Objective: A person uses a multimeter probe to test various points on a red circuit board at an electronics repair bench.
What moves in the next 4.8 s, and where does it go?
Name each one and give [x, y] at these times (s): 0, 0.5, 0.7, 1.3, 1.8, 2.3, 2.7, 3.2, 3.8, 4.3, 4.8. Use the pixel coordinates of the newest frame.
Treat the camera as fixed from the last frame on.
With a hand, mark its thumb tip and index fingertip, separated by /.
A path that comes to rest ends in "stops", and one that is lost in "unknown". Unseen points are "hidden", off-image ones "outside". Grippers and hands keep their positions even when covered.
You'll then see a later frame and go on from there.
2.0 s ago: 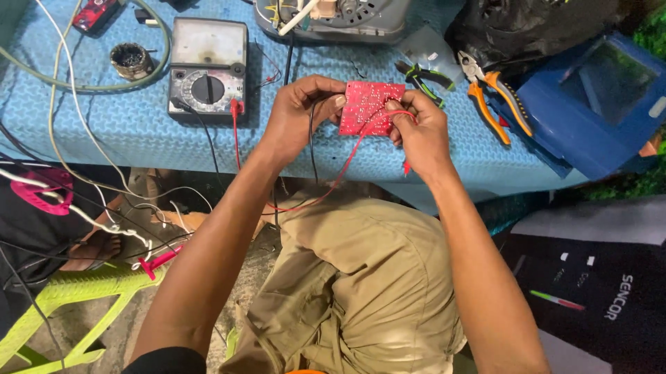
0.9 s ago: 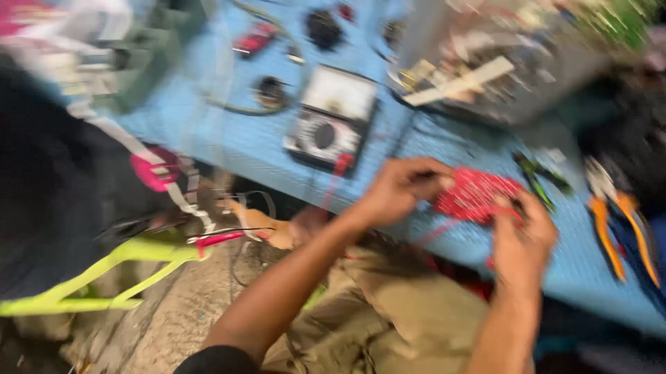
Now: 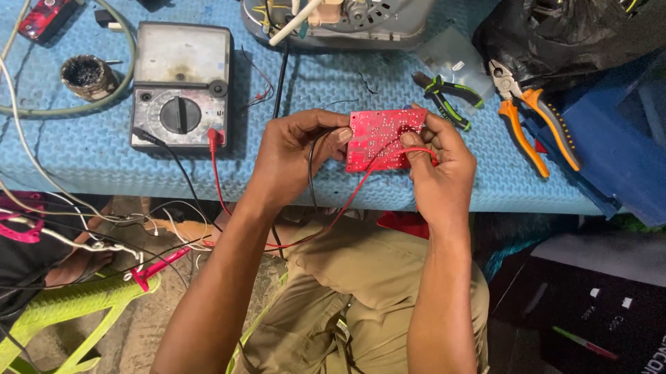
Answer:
red multimeter probe: [434, 160] [433, 161] [421, 202] stops
thick black power cable: [279, 99] [279, 99] [279, 99] [279, 99] [279, 99] [279, 99] [276, 146] [276, 151] [272, 107] stops
thin black multimeter lead: [310, 179] [313, 185] [312, 188] [316, 250] stops
left hand: [349, 132]/[355, 123] [350, 133]/[355, 124] [350, 134]/[354, 126] [316, 190]/[320, 178] [290, 283]/[285, 273] [298, 259]/[297, 263] [296, 236]/[292, 231] [220, 233]/[226, 229] [211, 257]/[201, 244] [326, 163]/[326, 142] [342, 144]/[346, 128]
right hand: [408, 133]/[413, 114] [404, 136]/[415, 114] [400, 134]/[407, 119] [402, 136]/[409, 126] [404, 138]/[409, 131] [399, 135]/[406, 125] [400, 129]/[404, 122] [399, 127]/[404, 124] [397, 135]/[403, 130] [397, 141]/[406, 124] [397, 140]/[411, 120]

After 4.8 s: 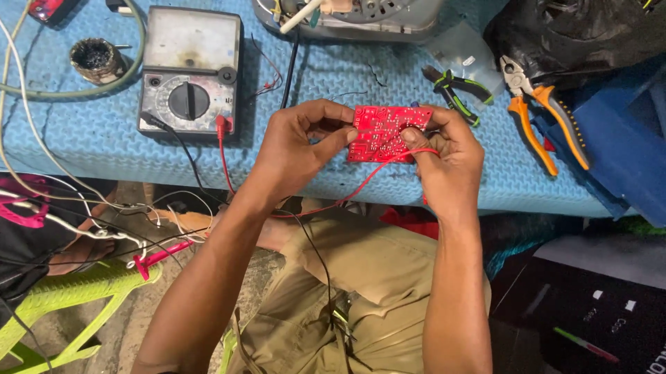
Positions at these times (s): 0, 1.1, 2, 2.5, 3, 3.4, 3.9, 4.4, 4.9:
red circuit board: [389, 134] [380, 116] [377, 113] [374, 112] [374, 106] [376, 101] [365, 98] stops
red multimeter probe: [425, 198] [437, 141] [414, 130] [401, 130] [409, 137] [400, 140] [407, 146] stops
left hand: [350, 133]/[354, 117] [344, 121]/[344, 110] [347, 121]/[343, 105] [344, 120]/[344, 104] [344, 123]/[345, 108] [340, 126]/[346, 120] [343, 134]/[351, 134] [347, 138]/[354, 134] [346, 141]/[356, 136]
right hand: [405, 132]/[420, 112] [423, 146]/[437, 142] [412, 133]/[409, 123] [398, 137]/[398, 126] [406, 143]/[404, 131] [399, 147]/[398, 139] [407, 151]/[405, 147] [410, 152]/[408, 147] [413, 154]/[410, 147]

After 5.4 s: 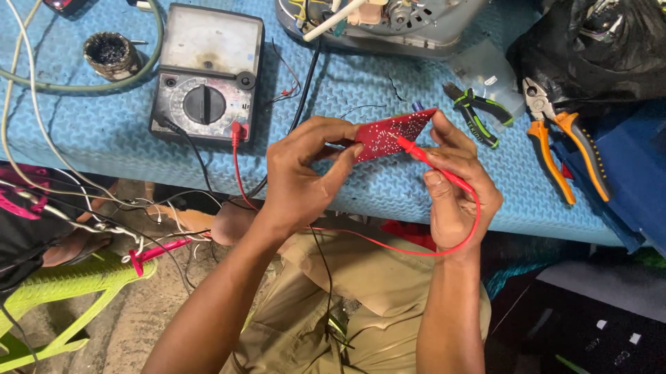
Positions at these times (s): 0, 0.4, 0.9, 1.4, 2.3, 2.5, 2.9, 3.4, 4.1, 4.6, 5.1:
red circuit board: [391, 135] [388, 133] [389, 133] [390, 133] [393, 134] [392, 133] [392, 133] [391, 133] [392, 134] [392, 133] [399, 123]
red multimeter probe: [429, 160] [422, 152] [411, 151] [409, 153] [409, 152] [409, 150] [410, 150] [409, 150] [416, 151] [412, 152] [438, 158]
right hand: [426, 171]/[425, 161] [423, 165]/[418, 150] [416, 174]/[406, 153] [416, 171]/[406, 152] [417, 169]/[407, 149] [418, 167]/[407, 148] [418, 169]/[407, 148] [417, 169]/[406, 148] [425, 172]/[414, 147] [421, 170]/[409, 151] [449, 176]/[442, 158]

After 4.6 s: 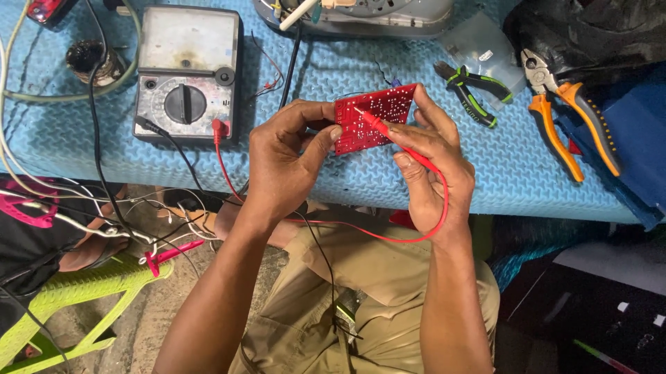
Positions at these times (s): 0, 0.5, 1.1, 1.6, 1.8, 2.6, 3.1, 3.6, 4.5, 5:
red circuit board: [373, 118] [379, 106] [370, 103] [369, 101] [370, 100] [363, 101] [367, 101] [377, 106] [393, 97] [388, 99]
red multimeter probe: [394, 136] [421, 141] [425, 147] [426, 143] [427, 143] [422, 139] [451, 120] [463, 102] stops
left hand: [336, 128]/[340, 117] [337, 131]/[339, 126] [350, 148]/[359, 145] [350, 151]/[358, 149] [351, 154]/[358, 153] [352, 156]/[358, 156] [356, 152]/[358, 156] [368, 155]/[368, 164] [357, 139]/[350, 98] [359, 144]/[347, 102]
right hand: [404, 155]/[392, 136] [433, 159]/[426, 141] [432, 162]/[427, 143] [434, 161]/[429, 137] [437, 162]/[432, 138] [434, 155]/[430, 133] [448, 142]/[454, 119] [414, 123]/[459, 86] [417, 128]/[461, 90] [417, 124]/[459, 93]

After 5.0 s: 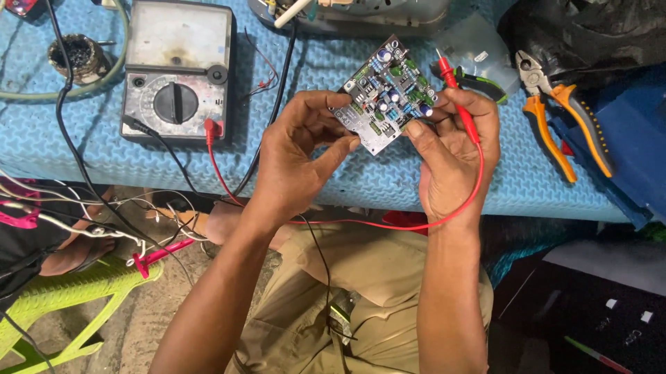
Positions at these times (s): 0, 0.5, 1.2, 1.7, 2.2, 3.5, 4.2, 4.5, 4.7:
red multimeter probe: [457, 95] [458, 93] [460, 90] [459, 92] [458, 92] [470, 93] stops
left hand: [353, 141]/[341, 98] [354, 141]/[341, 95] [356, 142]/[343, 96] [355, 142]/[342, 98] [355, 144]/[342, 97] [356, 136]/[346, 116] stops

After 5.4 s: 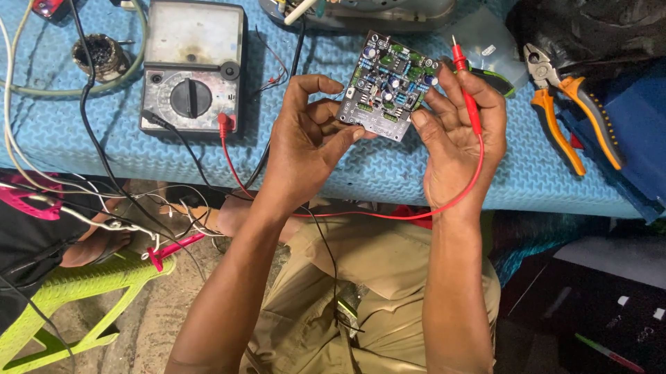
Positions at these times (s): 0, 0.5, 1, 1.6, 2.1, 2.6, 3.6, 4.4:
left hand: [365, 128]/[339, 97] [362, 128]/[342, 76] [366, 129]/[345, 77] [367, 129]/[345, 79] [366, 129]/[345, 79] [364, 129]/[345, 79] [363, 127]/[346, 76] [367, 133]/[361, 100]

